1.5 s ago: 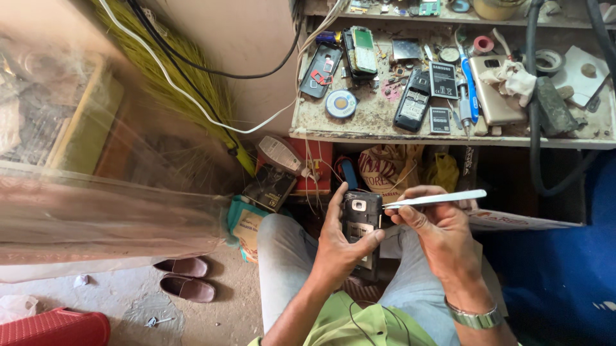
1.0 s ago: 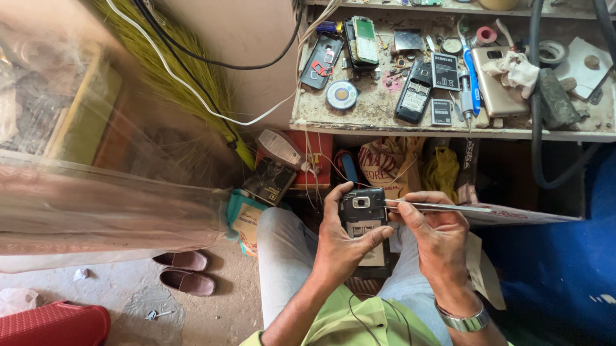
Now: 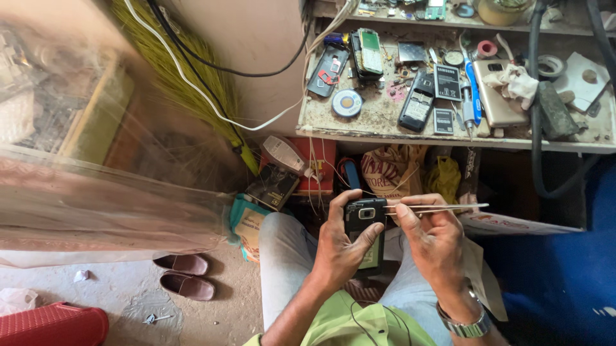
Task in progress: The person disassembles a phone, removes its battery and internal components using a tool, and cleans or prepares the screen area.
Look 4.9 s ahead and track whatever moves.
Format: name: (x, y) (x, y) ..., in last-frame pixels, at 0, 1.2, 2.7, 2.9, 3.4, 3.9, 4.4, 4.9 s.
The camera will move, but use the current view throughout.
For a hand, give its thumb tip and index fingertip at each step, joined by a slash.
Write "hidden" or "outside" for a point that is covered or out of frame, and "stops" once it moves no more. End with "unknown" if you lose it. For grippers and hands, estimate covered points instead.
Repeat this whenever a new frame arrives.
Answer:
black smartphone without back cover: (366, 235) (332, 244) (358, 236) (358, 234) (361, 224) (361, 230) (363, 237) (366, 241)
metal tweezers: (438, 208) (381, 164) (451, 139) (459, 101) (484, 94) (417, 171) (431, 193) (427, 196)
left hand: (381, 226)/(358, 191) (347, 239)/(336, 224) (367, 215)/(357, 201) (361, 211)/(358, 201) (350, 198)/(353, 185) (357, 203)/(358, 190) (359, 210)/(360, 194) (366, 217)/(363, 197)
right hand: (401, 210)/(402, 202) (363, 187)/(367, 196) (431, 142)/(434, 139) (443, 113)/(449, 111) (475, 113)/(470, 109) (417, 183)/(400, 187) (409, 201)/(412, 190) (402, 202)/(407, 194)

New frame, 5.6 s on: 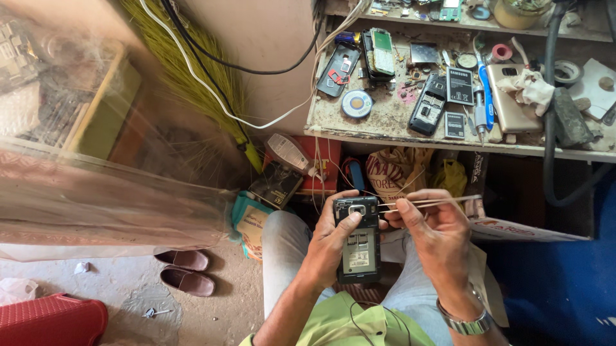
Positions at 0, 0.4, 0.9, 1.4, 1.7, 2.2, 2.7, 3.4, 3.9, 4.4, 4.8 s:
black smartphone without back cover: (358, 239) (359, 240) (358, 240) (358, 241) (358, 241) (354, 232) (365, 229) (366, 226) (343, 233) (338, 243) (344, 249)
metal tweezers: (429, 203) (424, 223) (425, 226) (423, 234) (425, 235) (407, 214) (380, 250) hidden hidden (477, 110) (477, 110)
left hand: (356, 214)/(358, 194) (355, 215)/(355, 194) (357, 218)/(354, 192) (355, 216)/(354, 193) (354, 215)/(354, 192) (349, 208)/(349, 185) (382, 219)/(359, 175) (384, 216)/(351, 187) (359, 228)/(333, 199) (353, 232)/(330, 205) (358, 233)/(342, 205)
right hand: (402, 207)/(405, 199) (394, 219)/(398, 206) (394, 220)/(396, 208) (391, 226)/(395, 214) (396, 226)/(400, 213) (385, 232)/(384, 226) (366, 272)/(364, 234) (390, 257)/(364, 238) (470, 118)/(476, 102) (515, 114)/(515, 103) (490, 131)/(492, 123)

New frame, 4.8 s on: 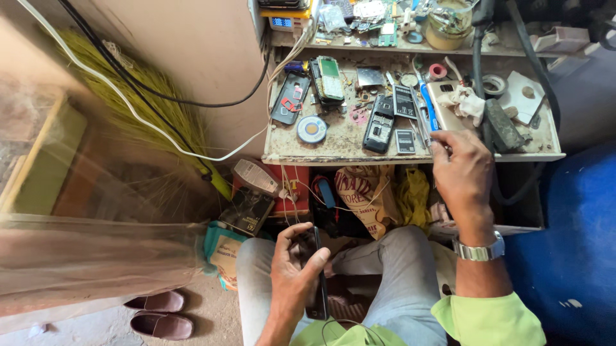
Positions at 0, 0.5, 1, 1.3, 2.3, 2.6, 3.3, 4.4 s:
black smartphone without back cover: (314, 271) (305, 273) (304, 272) (306, 274) (309, 275) (309, 276) (326, 270) (335, 279)
gold phone back cover: (449, 106) (451, 109) (468, 95) (454, 91) (424, 113) stops
metal craft knife: hidden hidden (461, 120) (461, 120) (461, 120) (466, 120) hidden (407, 266)
left hand: (325, 253)/(308, 226) (317, 255)/(299, 228) (315, 256)/(297, 229) (316, 255)/(298, 228) (320, 256)/(301, 230) (320, 256)/(302, 230) (347, 261)/(304, 234) (360, 272)/(316, 235)
right hand: (437, 143)/(438, 135) (444, 136)/(468, 108) (481, 112)/(488, 104) (459, 113)/(467, 105) (462, 135)/(474, 130) (466, 131)/(479, 128) unknown

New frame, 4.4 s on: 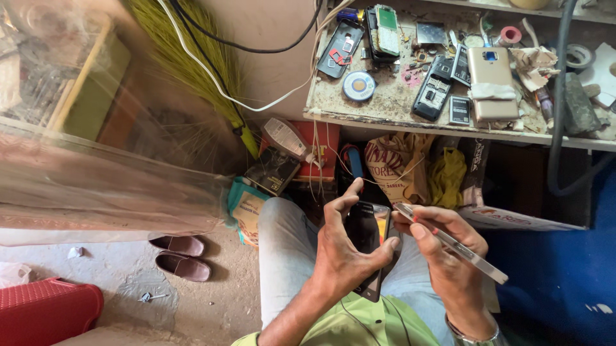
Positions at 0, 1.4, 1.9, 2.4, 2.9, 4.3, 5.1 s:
black smartphone without back cover: (368, 245) (370, 237) (357, 220) (350, 207) (349, 207) (352, 205) (359, 201)
metal craft knife: (450, 242) (447, 253) (437, 251) (432, 272) (430, 282) (436, 268) (437, 277)
left hand: (395, 242)/(353, 199) (385, 242)/(356, 201) (356, 189)/(349, 174) (353, 181)/(333, 169) (354, 183)/(327, 167) (362, 195)/(322, 163) (371, 221)/(333, 168)
right hand: (415, 228)/(414, 210) (408, 236)/(404, 219) (406, 234)/(399, 214) (395, 251)/(394, 232) (391, 255)/(390, 238) stops

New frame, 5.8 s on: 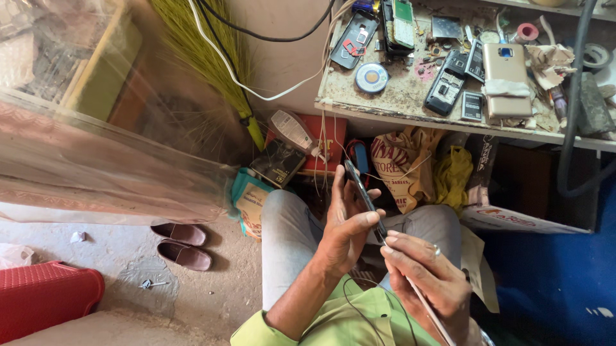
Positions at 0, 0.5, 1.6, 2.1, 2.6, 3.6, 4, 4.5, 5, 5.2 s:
black smartphone without back cover: (366, 202) (370, 202) (369, 205) (364, 216) (353, 218) (355, 206) stops
metal craft knife: (424, 300) (432, 293) (440, 301) (557, 102) (536, 108) stops
left hand: (373, 218)/(344, 166) (376, 229)/(356, 166) (367, 230)/(363, 168) (354, 245)/(369, 173) (341, 244)/(354, 175) (328, 213)/(354, 169) (325, 215)/(355, 168) (328, 213)/(354, 167) (334, 215)/(355, 173) (336, 211)/(352, 173)
right hand: (388, 260)/(389, 246) (392, 259)/(392, 243) (402, 269)/(402, 254) (543, 115)/(560, 105) (567, 95)/(591, 84) outside outside outside outside outside

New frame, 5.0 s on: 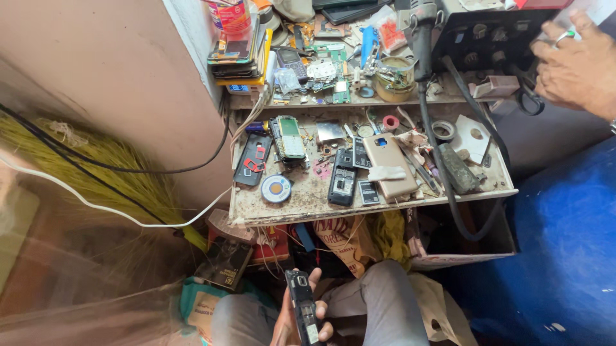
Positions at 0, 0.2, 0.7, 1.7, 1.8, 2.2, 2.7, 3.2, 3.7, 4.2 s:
black smartphone without back cover: (304, 310) (301, 311) (306, 312) (321, 275) (322, 276) (319, 278) (316, 280) (314, 280) (309, 289) (309, 293)
black card with gold print: hidden hidden hidden (433, 233) (429, 240) (417, 267) (383, 322) (382, 313) outside outside
left hand: (281, 334)/(294, 271) (282, 329)/(292, 272) (287, 336)/(298, 272) (337, 306)/(287, 246) (339, 306)/(287, 248) (341, 308)/(280, 251) (343, 307)/(274, 254) (342, 306)/(270, 256) (341, 306)/(268, 260) (331, 312)/(266, 264)
right hand: (536, 74)/(533, 63) (537, 71)/(533, 61) (529, 54)/(527, 42) (460, 279)/(456, 268) (441, 288)/(436, 277) (398, 313)/(395, 303) (373, 335)/(380, 327) (367, 336)/(376, 328) outside/(360, 342) outside

